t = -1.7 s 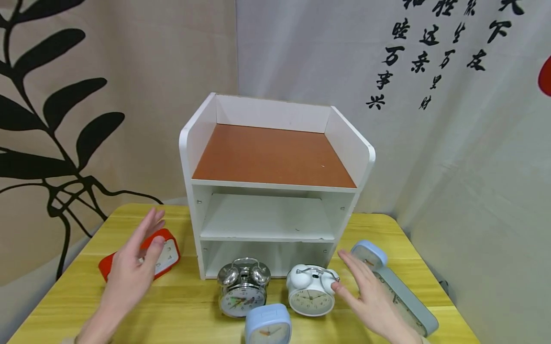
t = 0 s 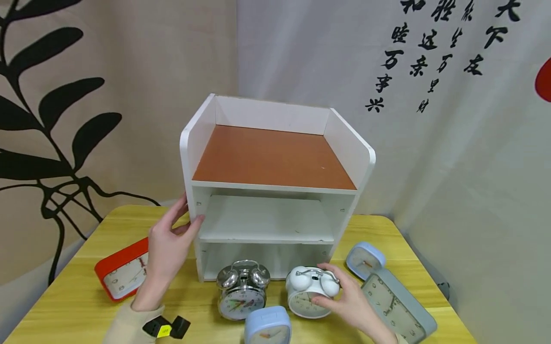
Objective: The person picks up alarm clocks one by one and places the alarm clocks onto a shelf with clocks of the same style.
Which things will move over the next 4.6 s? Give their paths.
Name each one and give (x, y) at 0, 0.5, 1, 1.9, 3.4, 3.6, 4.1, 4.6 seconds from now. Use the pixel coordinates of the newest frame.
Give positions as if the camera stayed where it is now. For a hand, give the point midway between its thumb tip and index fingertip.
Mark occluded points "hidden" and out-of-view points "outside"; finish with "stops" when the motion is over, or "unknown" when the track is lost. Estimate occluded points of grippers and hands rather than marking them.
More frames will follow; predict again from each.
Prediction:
white twin-bell alarm clock: (311, 292) (310, 292) (314, 288) (321, 266) (278, 175) (272, 164) (253, 141) (239, 133)
right hand: (309, 282) (309, 282) (312, 281) (324, 264) (287, 169) (279, 153) (257, 121) (241, 115)

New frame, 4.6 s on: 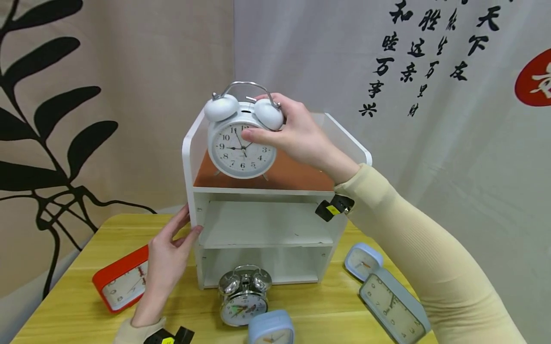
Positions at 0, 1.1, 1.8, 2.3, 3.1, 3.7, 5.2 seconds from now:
white twin-bell alarm clock: (244, 139) (229, 139) stops
right hand: (243, 121) (227, 122) (230, 123) (231, 123) (249, 100) (268, 131) (261, 256)

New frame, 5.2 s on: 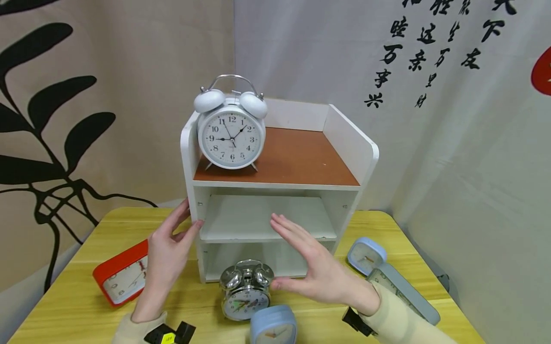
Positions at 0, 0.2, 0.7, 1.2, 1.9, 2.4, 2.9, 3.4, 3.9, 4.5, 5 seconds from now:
silver twin-bell alarm clock: (246, 291) (246, 291) (246, 291) (246, 291) (246, 291) (247, 291) (246, 291) (247, 291) (254, 281) (260, 276) (272, 262)
right hand: (265, 254) (262, 266) (258, 275) (251, 276) (245, 278) (244, 282) (244, 284) (245, 284) (252, 277) (262, 271) (274, 260)

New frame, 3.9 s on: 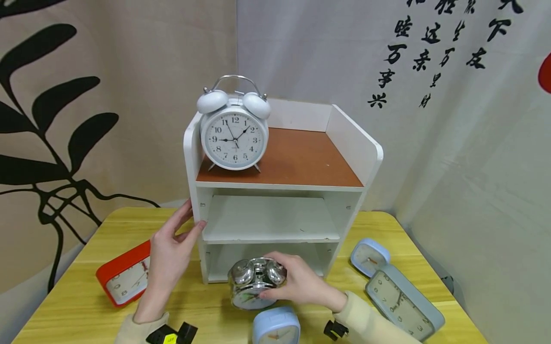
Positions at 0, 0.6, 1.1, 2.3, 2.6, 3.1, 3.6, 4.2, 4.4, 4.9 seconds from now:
silver twin-bell alarm clock: (257, 282) (263, 278) (275, 264) (318, 206) (330, 182) (347, 150) (341, 135) (334, 135) stops
right hand: (255, 278) (265, 273) (276, 262) (322, 207) (335, 182) (349, 145) (340, 127) (331, 124) stops

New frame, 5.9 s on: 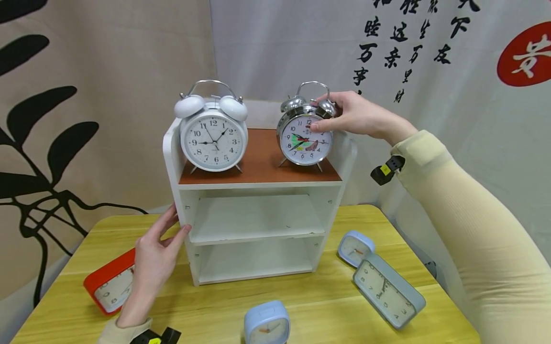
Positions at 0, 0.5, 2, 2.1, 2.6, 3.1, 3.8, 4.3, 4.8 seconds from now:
right hand: (306, 116) (306, 116) (369, 160) (366, 175) (367, 220) (369, 241) (372, 262) (376, 270) (379, 273)

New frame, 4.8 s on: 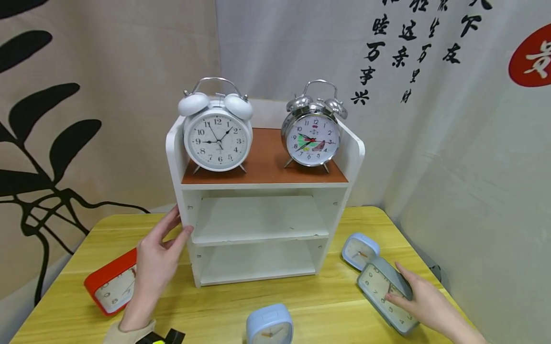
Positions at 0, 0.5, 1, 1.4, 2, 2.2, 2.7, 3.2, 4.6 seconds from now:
gray-green rectangular alarm clock: (393, 295) (392, 295) (389, 294) (380, 293) (362, 280) (349, 275) (294, 246) (255, 221) (230, 218)
right hand: (384, 277) (385, 279) (381, 279) (373, 279) (357, 269) (346, 265) (295, 241) (254, 222) (224, 215)

